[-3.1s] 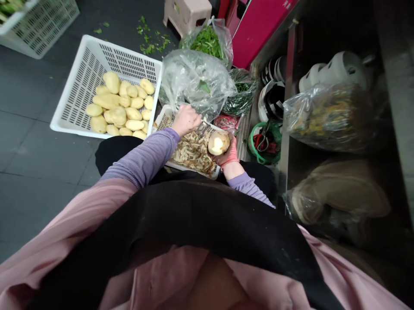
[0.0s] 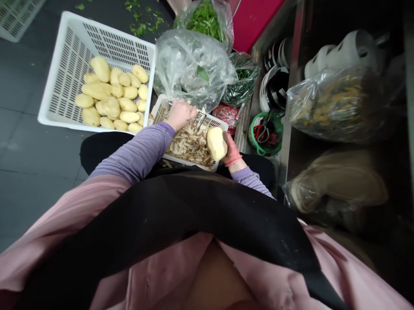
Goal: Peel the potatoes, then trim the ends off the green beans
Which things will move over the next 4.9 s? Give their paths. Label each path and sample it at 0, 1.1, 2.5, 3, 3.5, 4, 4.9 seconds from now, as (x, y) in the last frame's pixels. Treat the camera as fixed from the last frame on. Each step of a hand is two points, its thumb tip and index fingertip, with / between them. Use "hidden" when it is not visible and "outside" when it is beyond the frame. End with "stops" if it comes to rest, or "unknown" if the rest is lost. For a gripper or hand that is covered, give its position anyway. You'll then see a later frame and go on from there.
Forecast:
metal vegetable peeler: (197, 120) (209, 133) (204, 129) (198, 129) (208, 130) (192, 114) (203, 123)
left hand: (200, 106)/(192, 117) (209, 116)/(198, 125) (201, 118)/(197, 126) (201, 115)/(191, 126) (205, 115)/(190, 123) (193, 102)/(185, 114) (205, 114)/(193, 121)

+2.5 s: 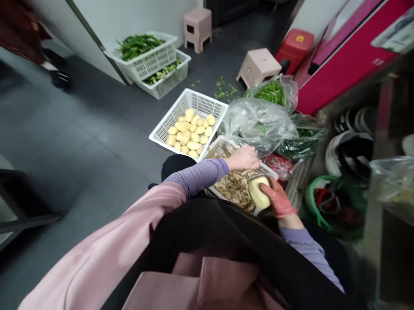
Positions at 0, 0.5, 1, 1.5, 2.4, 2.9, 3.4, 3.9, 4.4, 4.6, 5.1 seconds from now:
metal vegetable peeler: (256, 171) (250, 169) (260, 173) (247, 154) (256, 165) (252, 163) (257, 178) (258, 176) (255, 166) (261, 182) (261, 184)
large oval potato: hidden (262, 182) (262, 187) (263, 192) (261, 190) (265, 196) (261, 190) (263, 193) (269, 193) (266, 190) (263, 189)
left hand: (255, 160)/(248, 166) (257, 157)/(244, 164) (261, 159)/(244, 161) (251, 145)/(240, 152) (261, 157)/(246, 160) (256, 154)/(244, 159) (262, 167)/(248, 171) (261, 162)/(246, 164) (255, 154)/(245, 161) (265, 170)/(251, 174) (260, 163)/(246, 166)

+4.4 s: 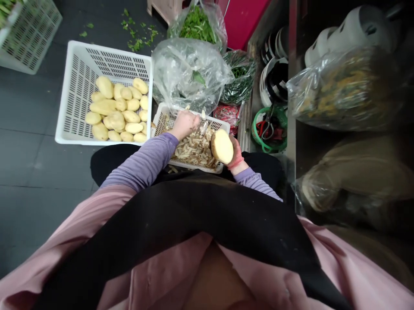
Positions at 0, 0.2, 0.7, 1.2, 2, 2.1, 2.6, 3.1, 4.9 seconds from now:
metal vegetable peeler: (203, 127) (213, 140) (214, 142) (197, 121) (203, 127) (201, 124) (208, 133) (203, 131) (139, 126)
large oval potato: (223, 146) (219, 145) (217, 146) (216, 152) (220, 145) (220, 144) (218, 144) (213, 147) (110, 116)
left hand: (199, 114)/(193, 126) (212, 127)/(203, 136) (206, 122)/(196, 131) (199, 113)/(190, 124) (206, 117)/(196, 127) (208, 119)/(199, 129) (207, 118)/(194, 127) (201, 115)/(189, 126) (137, 120)/(143, 133)
right hand: (224, 131)/(217, 133) (223, 128)/(215, 130) (217, 128)/(212, 132) (217, 139)/(214, 137) unknown

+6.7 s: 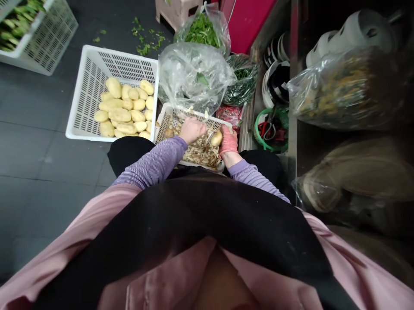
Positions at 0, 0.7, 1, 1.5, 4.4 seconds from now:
metal vegetable peeler: (208, 134) (213, 134) (213, 131) (209, 133) (200, 124)
smaller oval potato: (217, 138) (222, 134) (224, 132) (220, 136) (217, 143)
left hand: (208, 124)/(201, 132) (209, 121)/(201, 131) (209, 119)/(201, 130) (204, 119)/(197, 128) (199, 113)/(191, 124)

